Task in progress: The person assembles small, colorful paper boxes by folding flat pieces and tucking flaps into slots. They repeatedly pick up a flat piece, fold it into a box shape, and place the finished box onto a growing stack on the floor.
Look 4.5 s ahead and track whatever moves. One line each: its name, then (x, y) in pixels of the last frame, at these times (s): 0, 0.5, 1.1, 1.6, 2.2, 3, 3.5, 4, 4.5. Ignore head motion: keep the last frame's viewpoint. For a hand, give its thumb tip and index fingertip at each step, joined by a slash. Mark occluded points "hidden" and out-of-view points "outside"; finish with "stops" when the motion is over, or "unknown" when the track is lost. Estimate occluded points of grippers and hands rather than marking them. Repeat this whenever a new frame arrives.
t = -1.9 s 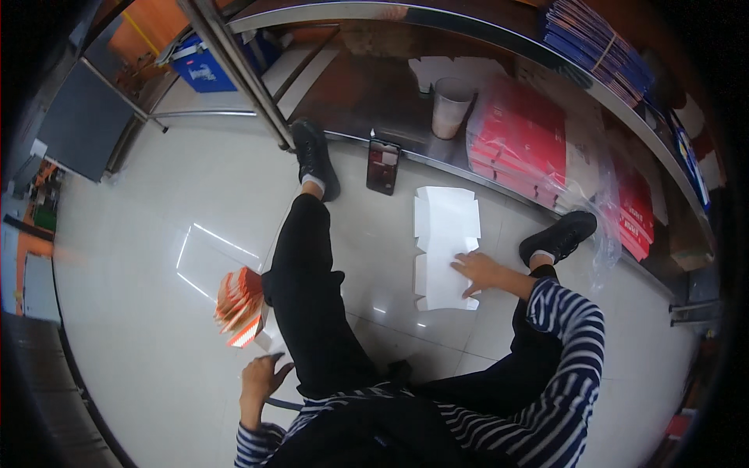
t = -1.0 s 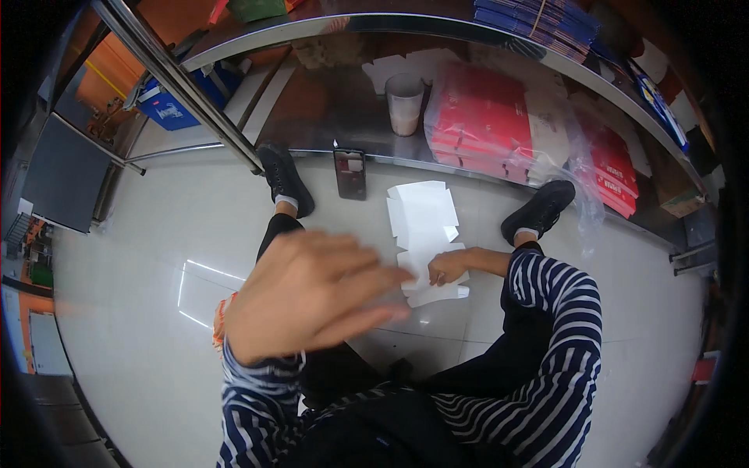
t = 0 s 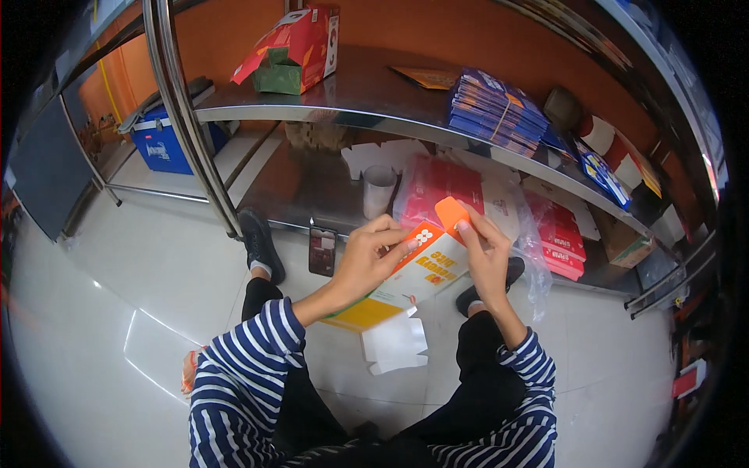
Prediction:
colorful printed paper box: (404, 278) (393, 266) (376, 256) (374, 244) (378, 232) (384, 259) (399, 268) (415, 276) (410, 277)
left hand: (415, 248)/(416, 236) (413, 264)/(410, 254) (411, 319)/(413, 323) (410, 318)/(411, 323) (419, 306)/(413, 290) (373, 254)/(372, 243) (386, 272)/(399, 261) (405, 296)/(413, 289) (402, 293)/(406, 284)
right hand: (460, 225)/(461, 205) (437, 245)/(432, 240) (441, 303)/(432, 291) (445, 309)/(433, 294) (432, 311)/(426, 293) (429, 270)/(435, 251) (423, 262)/(426, 261) (430, 283)/(425, 280) (424, 295)/(418, 288)

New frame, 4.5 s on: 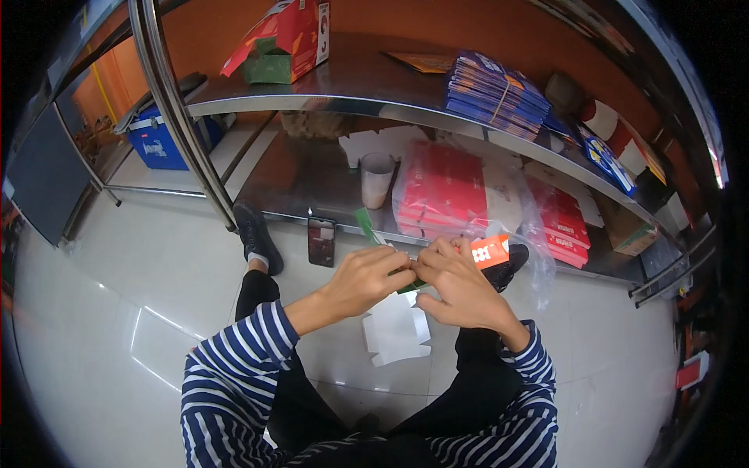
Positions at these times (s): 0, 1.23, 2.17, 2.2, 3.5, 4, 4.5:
colorful printed paper box: (412, 267) (403, 242) (416, 215) (415, 215) (397, 265) (408, 222) (395, 207)
left hand: (403, 284)/(407, 274) (379, 231)/(373, 215) (396, 255)/(402, 238) (396, 256)/(402, 239) (390, 242)/(393, 230) (389, 245)/(393, 236) (399, 260)/(402, 252)
right hand: (426, 286)/(420, 278) (432, 271)/(431, 255) (420, 260)/(418, 253) (422, 261)/(418, 253) (428, 238)/(421, 230) (420, 241)/(418, 227) (415, 261)/(415, 246)

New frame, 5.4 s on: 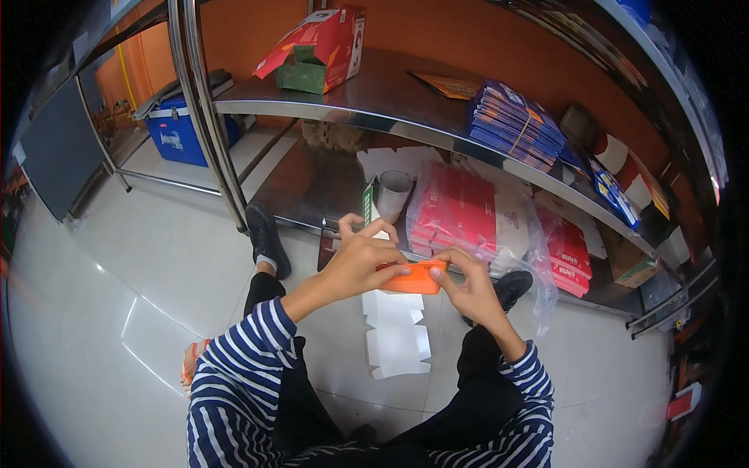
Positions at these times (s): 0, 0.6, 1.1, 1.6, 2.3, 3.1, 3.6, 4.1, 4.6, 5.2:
colorful printed paper box: (404, 263) (405, 263) (405, 261) (402, 236) (418, 219) (426, 263) (438, 246) (493, 276) (501, 278) (500, 261)
left hand: (406, 275)/(400, 268) (409, 280)/(405, 273) (407, 277)/(402, 272) (408, 280)/(405, 277) (407, 287)/(416, 281) (412, 294)/(418, 278) (417, 288)/(420, 249) (434, 310)/(442, 271) (444, 305)/(444, 264) (448, 270)/(439, 235)
right hand: (433, 272)/(434, 265) (432, 279)/(435, 269) (436, 281)/(433, 270) (437, 278)/(434, 269) (440, 287)/(434, 273) (420, 303)/(412, 301) (430, 272)/(418, 256) (442, 308)/(452, 264) (442, 298)/(465, 266) (446, 271)/(453, 246)

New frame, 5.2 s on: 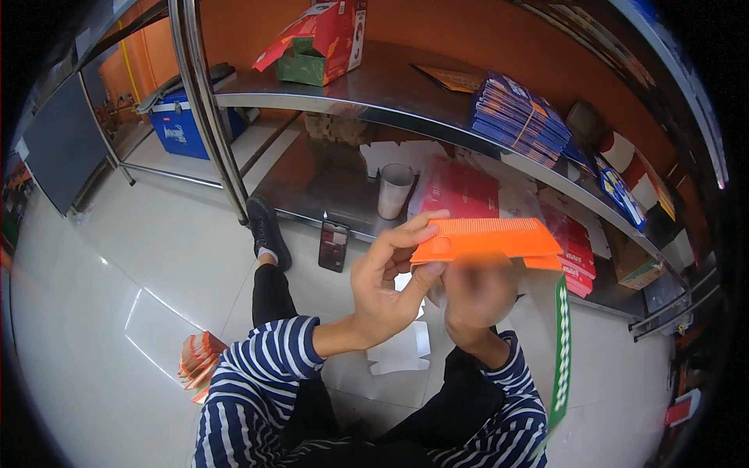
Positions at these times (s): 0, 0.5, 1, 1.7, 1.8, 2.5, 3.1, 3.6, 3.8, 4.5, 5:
colorful printed paper box: (497, 257) (488, 225) (452, 180) (404, 193) (405, 191) (407, 201) (402, 210) (417, 226) (471, 238) (469, 235) (497, 227)
left hand: (443, 265)/(434, 228) (437, 248)/(428, 224) (429, 256)/(413, 209) (406, 234)/(355, 161) (408, 236)/(352, 162) (402, 224)/(355, 161) (394, 215)/(359, 168) (394, 210)/(393, 199) (415, 237)/(404, 215) (425, 228)/(429, 220) (421, 220)/(420, 212)
right hand: (441, 266)/(449, 240) (446, 231)/(449, 216) (447, 243)/(448, 222) (465, 243)/(467, 225) (467, 243)/(470, 225) (467, 248)/(462, 245) (465, 251)/(446, 234) (448, 245)/(431, 231) (452, 238)/(446, 230) (442, 221)/(434, 214) (431, 214)/(431, 205)

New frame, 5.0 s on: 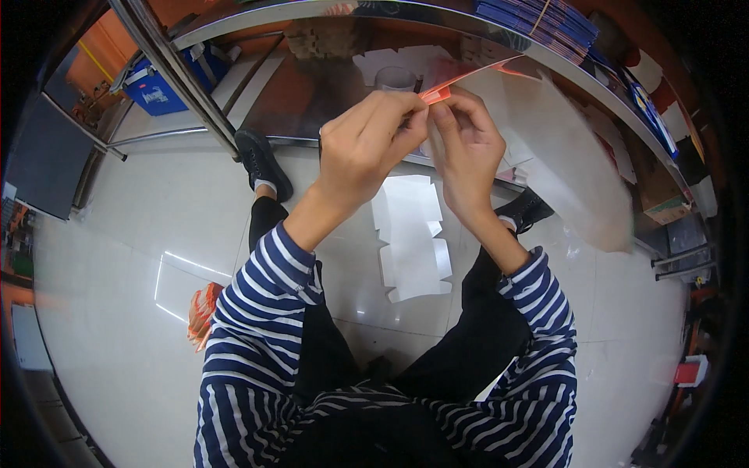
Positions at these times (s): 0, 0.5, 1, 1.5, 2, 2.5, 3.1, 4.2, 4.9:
colorful printed paper box: (521, 123) (501, 147) (493, 101) (512, 136) (512, 117) (504, 149) (396, 199) (359, 240) (361, 226)
left hand: (420, 115)/(415, 105) (410, 116)/(410, 96) (409, 118)/(406, 103) (419, 131)/(413, 110) (421, 128)/(410, 108) (415, 136)/(413, 116) (386, 197)/(396, 164) (405, 261)/(406, 253) (406, 261)/(406, 247)
right hand: (433, 108)/(432, 99) (417, 114)/(416, 106) (419, 117)/(418, 118) (429, 124)/(430, 115) (420, 122)/(420, 119) (424, 120)/(421, 115) (437, 199)/(438, 205) (429, 267)/(426, 260) (426, 253)/(425, 241)

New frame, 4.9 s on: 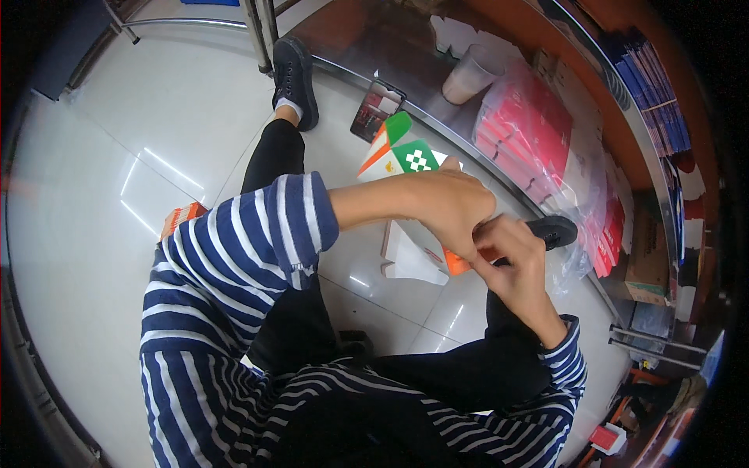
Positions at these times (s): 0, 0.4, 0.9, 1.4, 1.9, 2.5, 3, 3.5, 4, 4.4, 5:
colorful printed paper box: (415, 199) (429, 195) (473, 194) (501, 180) (496, 182) (559, 181) (521, 161) (517, 187) (512, 154) (479, 152) (472, 178)
left hand: (455, 257)/(456, 242) (448, 251)/(451, 250) (440, 257)/(440, 255) (505, 149)/(505, 110) (500, 158)/(512, 131) (498, 233)/(540, 216) (471, 248)/(526, 214) (478, 209)/(489, 160) (505, 173)/(516, 118) (498, 130)/(495, 109) (491, 154)/(479, 143)
right hand: (473, 255)/(482, 244) (458, 247)/(459, 211) (495, 203)/(492, 192) (537, 197)/(540, 183) (517, 204)/(529, 193) (528, 240)/(541, 239) (504, 222)/(527, 187) (571, 219)/(560, 195) (533, 188)/(564, 150) (527, 161)/(534, 141) (526, 154)/(512, 148)

